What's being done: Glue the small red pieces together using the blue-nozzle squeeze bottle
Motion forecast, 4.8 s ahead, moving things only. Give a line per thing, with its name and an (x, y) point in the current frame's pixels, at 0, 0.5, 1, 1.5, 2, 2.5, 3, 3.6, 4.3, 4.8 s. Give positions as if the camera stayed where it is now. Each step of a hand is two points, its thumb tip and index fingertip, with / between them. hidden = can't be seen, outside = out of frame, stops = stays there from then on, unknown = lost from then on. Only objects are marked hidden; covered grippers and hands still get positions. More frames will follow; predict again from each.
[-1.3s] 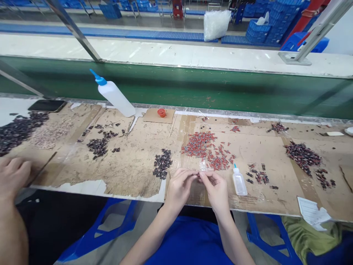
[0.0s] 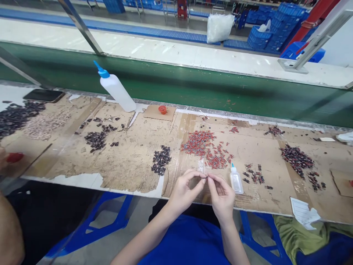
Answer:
small blue-nozzle glue bottle: (236, 180) (236, 180) (243, 176) (225, 177) (211, 173) (210, 173) (210, 173) (232, 174) (235, 174) (235, 174)
small black piece: hidden hidden hidden (193, 175) (191, 174) (191, 174) (191, 174) (191, 174) (190, 166) (193, 166)
small red piece: hidden hidden hidden hidden hidden hidden hidden hidden (204, 161) (196, 166)
left hand: (205, 180)/(207, 179) (167, 161)/(170, 161) (171, 157)/(174, 161) (190, 173)/(192, 174) (187, 175)/(190, 169) (187, 175)/(189, 172) (187, 174)/(190, 173) (186, 173)/(190, 174) (185, 166)/(191, 167) (190, 168)/(196, 166)
right hand: (208, 179)/(205, 176) (243, 174)/(247, 172) (236, 177)/(241, 171) (227, 173)/(222, 175) (208, 169)/(206, 173) (208, 169)/(207, 171) (207, 169)/(206, 171) (227, 172)/(236, 168) (207, 160)/(206, 162) (198, 169)/(195, 169)

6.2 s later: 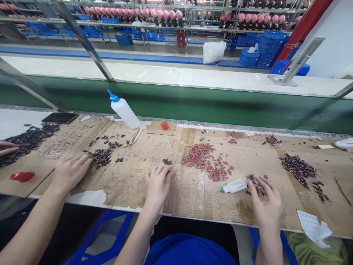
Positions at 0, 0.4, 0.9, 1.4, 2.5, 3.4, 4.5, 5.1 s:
small blue-nozzle glue bottle: (235, 186) (234, 185) (241, 192) (216, 186) (212, 185) (219, 185) (227, 185) (227, 185)
small black piece: hidden hidden (187, 178) (194, 189) (194, 189) (194, 189) (192, 179) (197, 181)
left hand: (171, 172)/(174, 169) (171, 172)/(175, 174) (184, 175)/(186, 179) (190, 190)/(193, 188) (191, 188)/(191, 189) (189, 188)/(191, 189) (189, 180)/(193, 178) (196, 183)/(199, 182)
right hand: (250, 181)/(252, 177) (235, 189)/(235, 182) (246, 188)/(240, 186) (213, 182)/(212, 186) (210, 182)/(209, 185) (222, 177)/(225, 175) (193, 177)/(196, 180) (198, 180)/(201, 183)

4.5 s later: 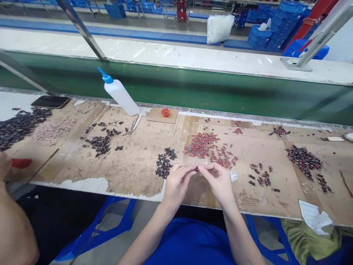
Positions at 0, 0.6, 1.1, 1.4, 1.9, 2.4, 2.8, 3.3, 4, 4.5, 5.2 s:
small blue-nozzle glue bottle: (233, 177) (233, 177) (233, 177) (229, 181) (230, 177) (230, 177) (231, 178) (222, 176) (222, 176) (227, 178) (239, 190)
small black piece: (196, 169) (202, 172) (203, 173) hidden hidden hidden hidden hidden hidden hidden hidden
small red piece: (199, 167) (203, 171) (204, 172) hidden hidden hidden hidden hidden hidden hidden hidden
small black piece: hidden hidden hidden hidden hidden (184, 159) (200, 176) stops
left hand: (194, 171)/(197, 169) (200, 174)/(203, 173) (200, 175)/(202, 173) (221, 176)/(225, 174) (177, 155)/(185, 156) (182, 159)/(186, 162) (197, 177)/(199, 177) stops
right hand: (198, 168)/(200, 170) (203, 171)/(206, 174) (207, 175)/(205, 176) (230, 185)/(226, 175) (231, 182)/(230, 174) unknown

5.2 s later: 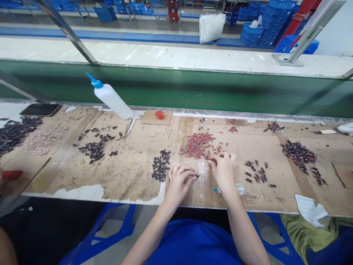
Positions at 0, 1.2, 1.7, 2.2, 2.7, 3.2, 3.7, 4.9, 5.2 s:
small blue-nozzle glue bottle: (236, 190) (236, 190) (236, 190) (236, 190) (231, 185) (240, 184) (217, 176) (212, 173) (213, 174)
small black piece: (197, 176) (193, 162) (193, 162) hidden hidden hidden hidden hidden hidden
small red piece: (209, 160) (194, 160) (194, 161) hidden hidden hidden hidden hidden hidden
left hand: (194, 176)/(195, 177) (192, 165)/(193, 163) (193, 163)/(193, 162) (219, 193)/(221, 176) (167, 161)/(171, 164) (195, 176)/(197, 179) (191, 179)/(194, 173) (192, 178)/(194, 176) (192, 178)/(194, 177)
right hand: (210, 159)/(208, 161) (195, 161)/(191, 162) (195, 161)/(191, 163) (249, 162)/(249, 158) (228, 189)/(228, 181) (234, 182)/(234, 177) (216, 173)/(214, 174) (213, 172)/(212, 174) (212, 172)/(211, 175)

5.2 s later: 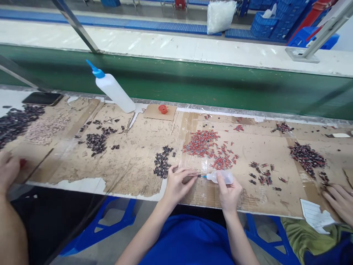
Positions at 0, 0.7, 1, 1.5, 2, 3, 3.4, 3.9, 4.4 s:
small blue-nozzle glue bottle: (220, 177) (241, 183) (241, 183) (241, 183) (241, 183) (241, 183) (237, 183) (248, 190) (228, 181)
small black piece: (199, 176) (199, 174) (195, 169) (200, 168) (205, 170) (260, 168) hidden hidden hidden
small red piece: hidden (213, 164) (210, 162) (204, 166) (206, 168) (260, 168) hidden hidden hidden
left hand: (194, 176)/(197, 176) (195, 176)/(199, 175) (191, 171)/(193, 171) (196, 172)/(200, 169) (201, 173)/(204, 172) (190, 162)/(192, 153) (175, 152)/(176, 155) (204, 180)/(206, 181) (197, 179)/(200, 172)
right hand: (217, 173)/(215, 175) (219, 164)/(213, 163) (210, 161)/(207, 166) (204, 168)/(203, 168) (207, 171)/(204, 172) (259, 172)/(258, 169) (232, 172)/(241, 170) (243, 175)/(239, 179) (222, 172)/(221, 177)

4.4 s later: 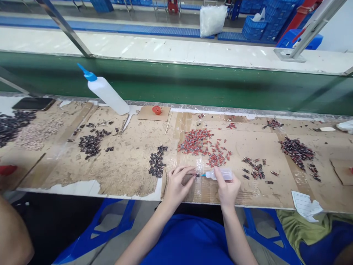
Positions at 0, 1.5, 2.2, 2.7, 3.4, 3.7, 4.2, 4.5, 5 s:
small blue-nozzle glue bottle: (219, 174) (222, 175) (223, 176) (223, 176) (223, 176) (223, 176) (223, 176) (223, 176) (229, 177)
small black piece: (197, 175) (198, 175) (194, 170) (191, 168) (194, 170) (196, 171) (226, 169) hidden hidden
small red piece: hidden hidden (208, 161) (195, 166) (196, 169) (197, 170) (227, 169) hidden hidden
left hand: (193, 176)/(195, 169) (193, 176)/(195, 173) (189, 172)/(192, 172) (187, 170)/(191, 168) (193, 173)/(195, 172) (194, 174)/(196, 172) (204, 172)/(205, 166) (168, 148)/(168, 147) (172, 156)/(178, 157)
right hand: (215, 167)/(215, 173) (219, 169)/(220, 171) (209, 159)/(208, 164) (199, 166)/(196, 167) (198, 171)/(194, 173) (200, 173)/(195, 174) (230, 172)/(227, 168) (235, 176)/(238, 165) (227, 181)/(229, 173)

